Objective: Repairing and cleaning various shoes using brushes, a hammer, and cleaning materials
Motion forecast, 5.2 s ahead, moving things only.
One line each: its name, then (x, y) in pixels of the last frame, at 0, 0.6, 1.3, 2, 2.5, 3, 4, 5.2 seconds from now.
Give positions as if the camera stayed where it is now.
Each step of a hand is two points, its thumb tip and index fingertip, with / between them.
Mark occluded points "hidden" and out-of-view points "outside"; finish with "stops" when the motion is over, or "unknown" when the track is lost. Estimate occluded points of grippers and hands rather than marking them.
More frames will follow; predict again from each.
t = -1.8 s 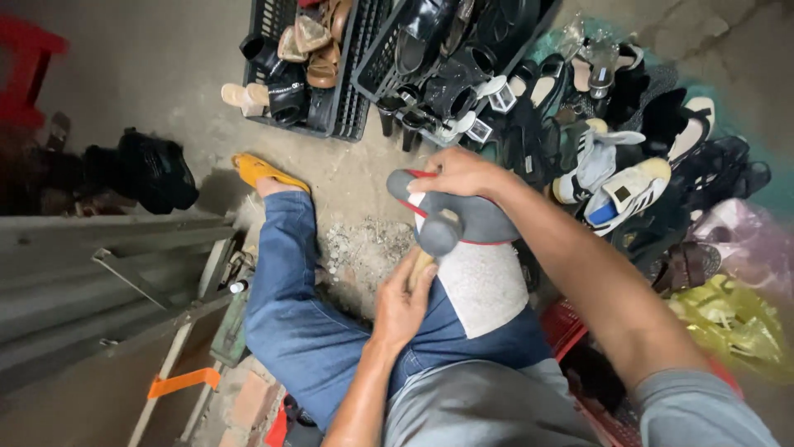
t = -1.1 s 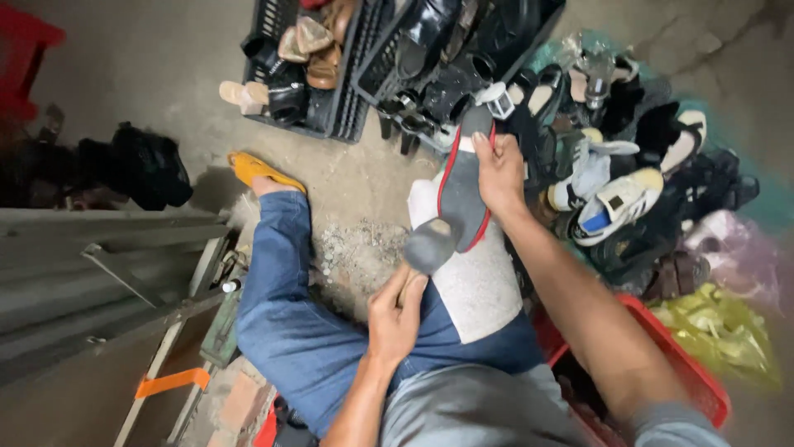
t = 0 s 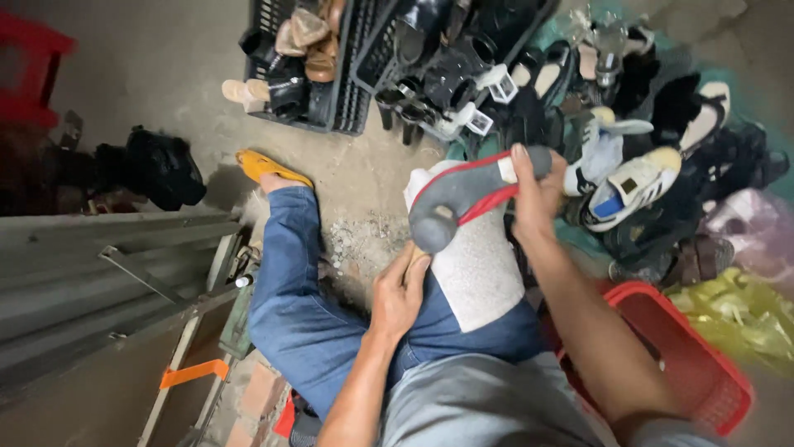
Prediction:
red flat shoe with dark sole: (479, 185) (450, 209) (444, 205) (436, 211) (441, 178) (444, 174) (446, 176) (484, 211)
rubber mallet with wooden handle: (424, 247) (393, 248) (422, 247) (423, 257) (397, 250) (412, 255) (405, 260) (368, 244)
left hand: (424, 261)/(416, 243) (402, 257)/(408, 257) (414, 262)/(414, 247) (429, 263)/(421, 244) (409, 261)/(415, 260) (414, 270)/(416, 262) (406, 275)/(400, 287) (373, 260)/(380, 254)
right hand: (517, 149)/(535, 154) (476, 217)/(493, 203) (477, 231)/(484, 206) (477, 223)/(481, 214) (414, 153)/(420, 153) (431, 140)/(435, 141) (445, 150)/(455, 143) (479, 248)/(475, 215)

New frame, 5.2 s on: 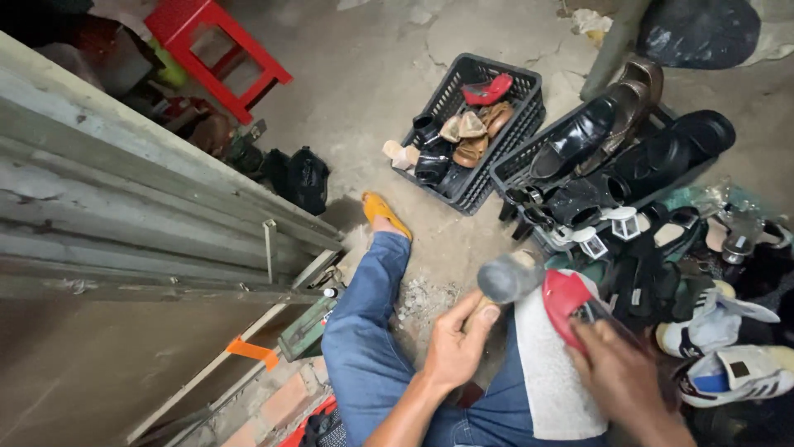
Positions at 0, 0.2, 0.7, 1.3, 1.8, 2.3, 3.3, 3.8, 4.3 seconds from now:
red flat shoe with dark sole: (586, 320) (581, 325) (585, 331) (560, 324) (545, 309) (532, 300) (532, 296) (567, 336) (579, 351)
rubber mallet with wooden handle: (491, 297) (512, 314) (513, 316) (504, 318) (500, 309) (509, 324) (519, 318) stops
left hand: (493, 311)/(496, 310) (510, 325)/(510, 304) (509, 329)/(509, 312) (500, 331)/(504, 316) (496, 327)/(500, 312) (507, 333)/(509, 343) (515, 335)/(522, 336) (517, 340)/(519, 329) (519, 335)/(523, 313)
right hand: (569, 352)/(574, 320) (569, 367)/(566, 334) (586, 360)/(601, 325) (581, 357)/(602, 334) (560, 365)/(588, 328) (546, 346)/(575, 313) (547, 348)/(579, 310) (584, 393)/(611, 358) (599, 408)/(624, 374)

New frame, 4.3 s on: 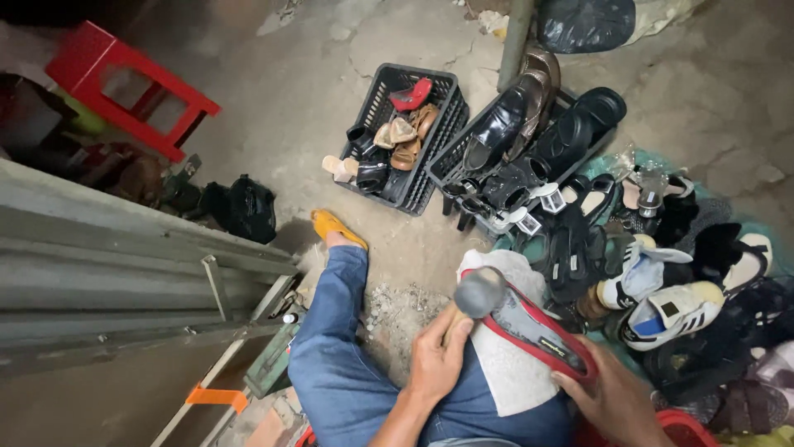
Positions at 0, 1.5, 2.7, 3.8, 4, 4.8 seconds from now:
red flat shoe with dark sole: (528, 325) (527, 318) (504, 295) (502, 288) (504, 288) (509, 284)
rubber mallet with wooden handle: (466, 312) (455, 301) (471, 309) (479, 311) (481, 304) (465, 291)
left hand: (465, 323)/(466, 302) (448, 311)/(455, 301) (467, 322)/(467, 310) (480, 320)/(476, 304) (485, 316)/(479, 293) (466, 299)/(466, 283)
right hand: (554, 374)/(571, 338) (553, 363)/(569, 323) (563, 300)/(528, 336) (545, 303)/(552, 308) (549, 310)/(558, 316) (544, 304)/(547, 304)

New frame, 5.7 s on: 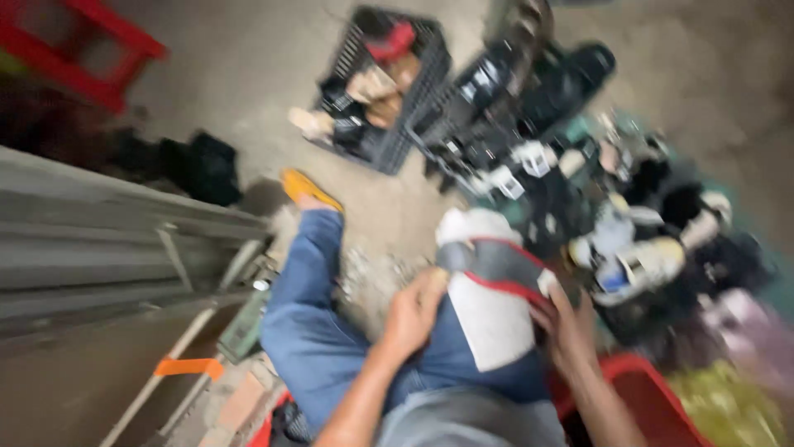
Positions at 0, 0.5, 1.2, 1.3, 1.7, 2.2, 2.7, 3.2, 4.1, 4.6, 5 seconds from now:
red flat shoe with dark sole: (502, 268) (520, 251) (497, 250) (498, 258) (501, 268) (505, 266) (511, 259) (526, 255) (488, 266) (493, 263) (513, 278)
rubber mallet with wooden handle: (444, 271) (433, 269) (450, 278) (445, 275) (453, 270) (451, 262) (375, 279) (378, 271) (379, 278) stops
yellow wooden shoe brush: hidden hidden hidden hidden hidden hidden hidden hidden (319, 374) (285, 387) (300, 301)
left hand: (442, 285)/(442, 271) (433, 280)/(438, 285) (447, 288)/(446, 275) (444, 289)/(444, 273) (449, 280)/(451, 270) (431, 270)/(433, 259) (380, 289)/(367, 274) (380, 264)/(375, 258) (334, 387)/(320, 377) (303, 388)/(281, 387) (299, 329)/(279, 306)
right hand: (551, 285)/(559, 271) (554, 240)/(579, 223) (502, 242)/(512, 214) (501, 249)/(508, 216) (499, 261)/(498, 225) (511, 256)/(508, 234) (510, 249)/(511, 231) (526, 242)/(543, 246) (478, 300)/(480, 284) (462, 303)/(466, 286) (506, 310)/(509, 271)

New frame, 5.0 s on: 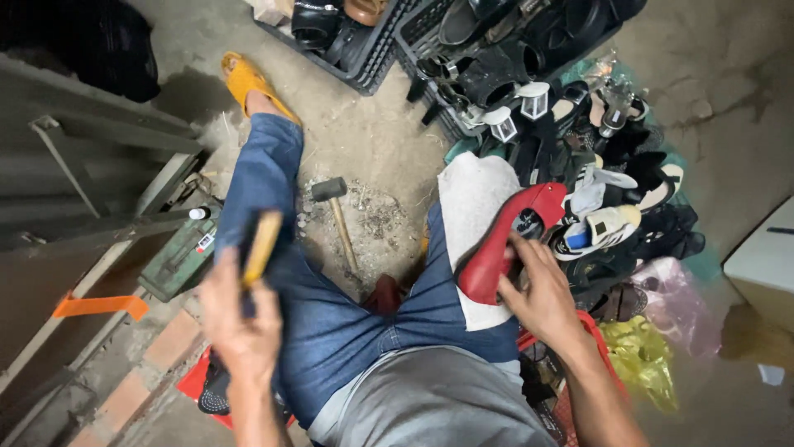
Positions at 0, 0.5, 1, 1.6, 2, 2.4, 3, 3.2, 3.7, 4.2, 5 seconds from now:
red flat shoe with dark sole: (511, 242) (509, 238) (507, 237) (499, 229) (497, 231) (489, 247) (492, 246) (504, 240) (502, 242) (510, 231) (491, 243)
yellow wooden shoe brush: (259, 252) (456, 246) (485, 257) (466, 226) (479, 237) (466, 199) (472, 202) (465, 187) (483, 213) (474, 219) (452, 211)
left hand: (258, 285)/(231, 258) (466, 288)/(471, 266) (480, 286)/(491, 261) (464, 266)/(472, 256) (470, 249)/(474, 234) (465, 228)/(462, 217) (466, 232)/(479, 200) (467, 216)/(464, 191) (476, 227)/(485, 192) (465, 236)/(470, 201) (453, 242)/(454, 211)
right hand: (499, 275)/(508, 234) (506, 289)/(515, 220) (501, 296)/(498, 224) (506, 278)/(487, 225) (508, 276)/(486, 234) (512, 295)/(472, 251) (511, 292)/(505, 276) (541, 274)/(527, 249) (558, 262)/(530, 250) (551, 250)/(523, 272) (525, 263)/(510, 239)

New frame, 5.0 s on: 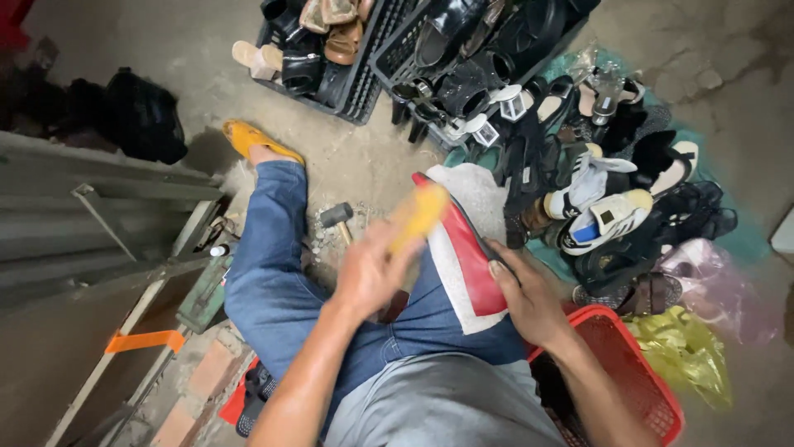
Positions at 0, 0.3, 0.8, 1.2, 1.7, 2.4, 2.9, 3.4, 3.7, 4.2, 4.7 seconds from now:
red flat shoe with dark sole: (464, 246) (470, 224) (466, 224) (473, 229) (489, 255) (516, 225) (509, 217) (481, 217) (479, 223) (478, 216) (474, 246)
yellow wooden shoe brush: (417, 220) (475, 286) (480, 300) (438, 236) (472, 289) (479, 254) (462, 279) (443, 251) (437, 230) (427, 248) (465, 240)
left hand: (421, 248)/(418, 219) (463, 299)/(477, 265) (468, 312)/(480, 299) (446, 276)/(451, 255) (480, 308)/(481, 267) (489, 280)/(479, 240) (463, 299)/(472, 267) (447, 271)/(450, 245) (445, 264)/(449, 234) (432, 271)/(434, 244) (447, 252)/(447, 234)
right hand: (496, 261)/(484, 239) (512, 254)/(499, 242) (508, 250)/(496, 244) (516, 254)/(508, 273) (516, 251)/(487, 257) (533, 252)/(527, 218) (528, 234)/(510, 210) (507, 210)/(486, 197) (504, 210)/(480, 202) (496, 207)/(490, 189) (495, 239)/(479, 227)

